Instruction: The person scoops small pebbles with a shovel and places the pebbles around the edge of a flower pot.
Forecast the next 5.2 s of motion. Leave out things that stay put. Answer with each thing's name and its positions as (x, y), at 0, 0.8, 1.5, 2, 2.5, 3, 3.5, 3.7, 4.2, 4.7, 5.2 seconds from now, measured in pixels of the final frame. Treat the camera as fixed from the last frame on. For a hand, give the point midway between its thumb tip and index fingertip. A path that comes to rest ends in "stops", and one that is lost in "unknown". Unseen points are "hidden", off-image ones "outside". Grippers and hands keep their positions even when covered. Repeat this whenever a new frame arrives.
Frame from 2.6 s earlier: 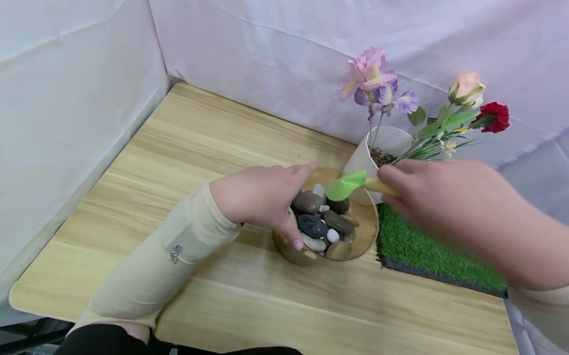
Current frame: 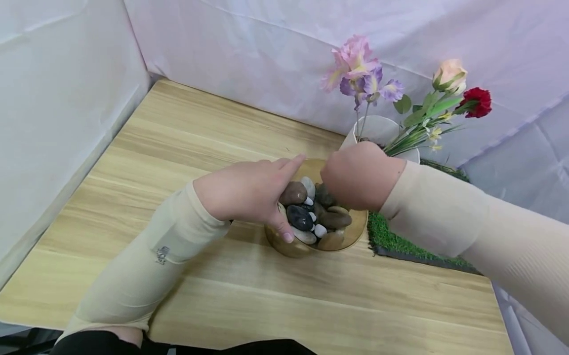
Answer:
green shovel with wooden handle: hidden (348, 195) (365, 203) (367, 208) (367, 217) (382, 225) (390, 198) (392, 195) (412, 160) (428, 151) (436, 131)
tan rounded pebble: hidden hidden (349, 216) (349, 217) (345, 214) (354, 218) (354, 186) (356, 181) (380, 141) (408, 135) (379, 161)
large oblong gray-brown pebble: (333, 219) (333, 219) (333, 219) (333, 219) (307, 213) (308, 219) (322, 220) stops
right hand: (346, 184) (368, 177) (395, 191) (392, 197) (398, 209) (414, 214) (422, 190) (423, 186) (447, 164) (453, 160) (459, 145)

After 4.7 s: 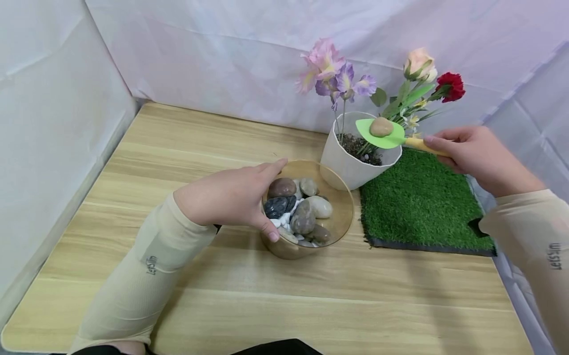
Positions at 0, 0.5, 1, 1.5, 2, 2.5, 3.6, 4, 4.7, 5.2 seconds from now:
green shovel with wooden handle: (402, 140) (403, 120) (382, 143) (295, 182) (281, 189) (304, 180) (363, 169) (336, 187) (340, 202) (338, 205)
tan rounded pebble: (380, 127) (354, 155) stops
large oblong gray-brown pebble: (302, 217) (302, 217) (302, 217) (302, 217) (302, 217) (302, 217) (302, 217) (310, 217) (302, 222) (291, 214)
right hand: (426, 146) (426, 131) (415, 155) (323, 189) (300, 193) (327, 179) (384, 169) (357, 183) (367, 195) (367, 200)

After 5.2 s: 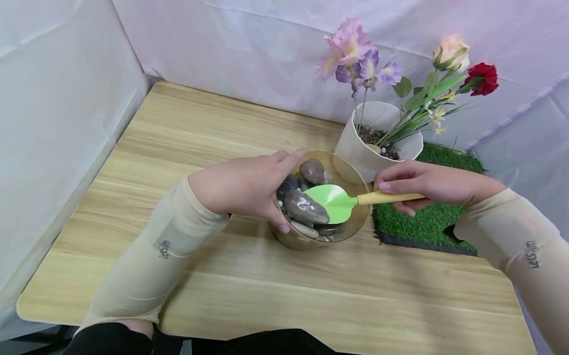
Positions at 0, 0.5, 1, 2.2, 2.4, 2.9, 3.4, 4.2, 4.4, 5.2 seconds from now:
green shovel with wooden handle: (355, 200) (356, 198) (359, 200) (441, 139) (460, 113) (455, 108) (408, 136) (363, 163) (348, 169) (344, 192)
large oblong gray-brown pebble: (306, 207) (310, 184) (315, 184) (399, 124) (372, 143) stops
right hand: (387, 197) (384, 203) (388, 208) (460, 146) (478, 130) (484, 125) (443, 157) (388, 182) (373, 190) (372, 219)

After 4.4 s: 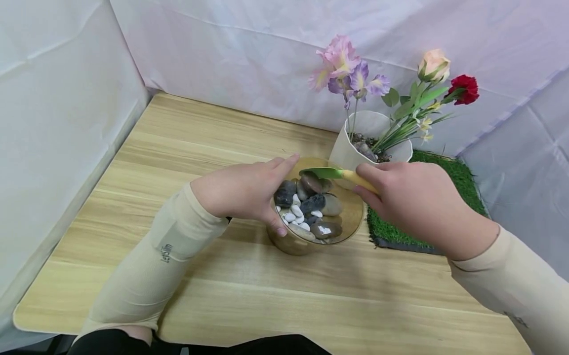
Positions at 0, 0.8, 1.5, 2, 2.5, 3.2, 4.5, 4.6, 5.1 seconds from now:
green shovel with wooden handle: (341, 174) (338, 195) (348, 177) (341, 174) (338, 175) (335, 176) (339, 194) (341, 197) (359, 201)
right hand: (364, 193) (364, 219) (382, 197) (355, 182) (355, 180) (351, 177) (365, 194) (367, 197) (389, 203)

